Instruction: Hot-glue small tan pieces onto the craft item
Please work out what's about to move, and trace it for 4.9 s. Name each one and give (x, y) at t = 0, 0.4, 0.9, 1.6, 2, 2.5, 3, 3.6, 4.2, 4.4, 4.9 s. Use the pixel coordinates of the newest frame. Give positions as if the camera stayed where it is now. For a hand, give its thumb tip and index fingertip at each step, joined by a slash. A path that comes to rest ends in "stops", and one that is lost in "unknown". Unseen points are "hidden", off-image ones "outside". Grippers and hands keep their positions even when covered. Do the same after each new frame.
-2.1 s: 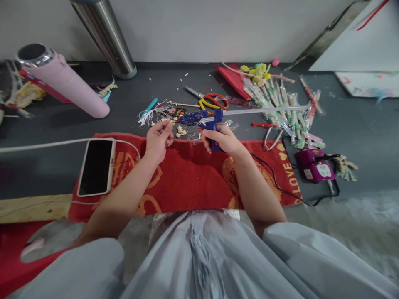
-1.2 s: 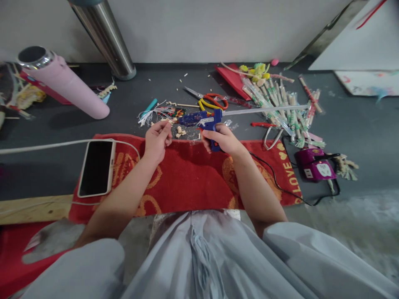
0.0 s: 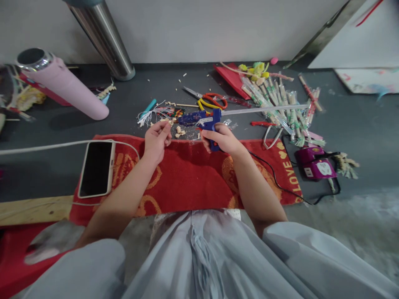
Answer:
blue hot glue gun: (204, 119) (205, 119) (205, 118) (216, 113) (216, 122) (211, 125) (204, 122) stops
left hand: (173, 122)/(170, 126) (173, 122)/(169, 126) (174, 123)/(171, 128) (172, 121)/(169, 126) (169, 120)/(167, 124) stops
right hand: (199, 132)/(207, 142) (199, 132)/(207, 142) (199, 131)/(206, 141) (208, 124)/(208, 126) (224, 129)/(220, 118) (218, 120)/(218, 115) (177, 100)/(175, 102) (169, 102)/(169, 103) (163, 116)/(169, 116) (172, 120)/(175, 118) (175, 115)/(176, 116)

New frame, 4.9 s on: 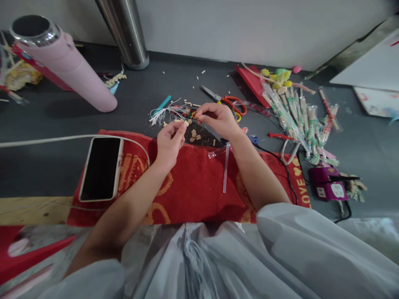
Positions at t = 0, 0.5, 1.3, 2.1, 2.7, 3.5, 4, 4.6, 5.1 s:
right hand: (196, 118)/(196, 119) (189, 124)/(191, 119) (190, 124)/(191, 125) (195, 103)/(193, 104) (186, 98)/(186, 99) (192, 123)/(192, 123) (191, 124)/(190, 124) (191, 124)/(190, 123) (191, 126)/(187, 124)

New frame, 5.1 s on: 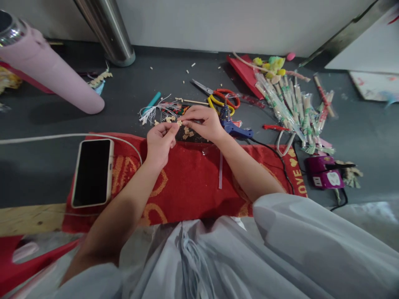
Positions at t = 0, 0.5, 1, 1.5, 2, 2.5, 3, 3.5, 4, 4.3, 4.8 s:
small tan craft item: (179, 123) (179, 123) (195, 138) (191, 135) stops
left hand: (181, 123)/(176, 130) (183, 125)/(176, 130) (196, 139)/(191, 140) (192, 133)/(187, 132) (193, 137)/(190, 134) (192, 138)/(190, 136) (193, 139)/(191, 139) (190, 138)/(191, 135) (194, 137)/(193, 136) (197, 136)/(193, 141) (195, 138)/(189, 140)
right hand: (181, 124)/(177, 122) (181, 125)/(178, 124) (195, 141)/(191, 136) (194, 139)/(194, 136) (194, 140)/(193, 136) (195, 140)/(193, 137) (195, 140)/(192, 137) (195, 140)/(192, 137) (198, 138)/(195, 135) (198, 138)/(194, 133) (195, 143)/(192, 132)

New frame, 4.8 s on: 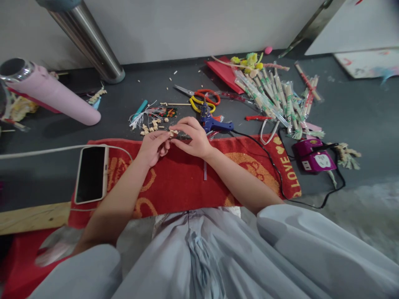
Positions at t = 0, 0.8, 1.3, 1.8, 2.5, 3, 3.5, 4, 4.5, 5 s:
right hand: (173, 140)/(169, 130) (178, 131)/(178, 134) (182, 123)/(183, 131) (174, 135)/(173, 131) (173, 141)/(171, 134) (174, 138)/(171, 133) (174, 137)/(172, 133) stops

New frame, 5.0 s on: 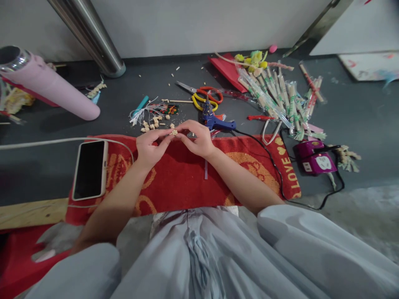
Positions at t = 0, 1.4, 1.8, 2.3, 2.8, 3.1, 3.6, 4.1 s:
small tan craft item: (174, 131) (176, 132) (177, 133) (177, 133) (179, 132) (183, 124) (177, 133) (177, 133)
left hand: (173, 135)/(173, 132) (175, 132)/(175, 137) (178, 132)/(172, 143) (178, 131)/(172, 142) (175, 128)/(173, 140) stops
right hand: (176, 135)/(175, 133) (176, 135)/(173, 130) (173, 138)/(171, 131) (173, 139)/(173, 131) (175, 136)/(176, 131) (180, 127)/(179, 123) (176, 137)/(176, 131) (178, 136)/(173, 131)

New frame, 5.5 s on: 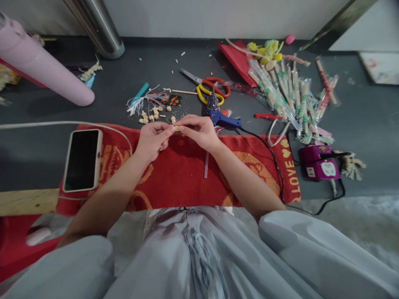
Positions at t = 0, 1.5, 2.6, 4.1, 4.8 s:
left hand: (177, 127)/(170, 131) (177, 124)/(172, 132) (176, 124)/(170, 132) (177, 127)/(177, 126) (179, 132)/(179, 130)
right hand: (177, 129)/(172, 126) (176, 127)/(172, 123) (176, 127)/(175, 125) (181, 128)/(181, 130) (182, 131)/(183, 133)

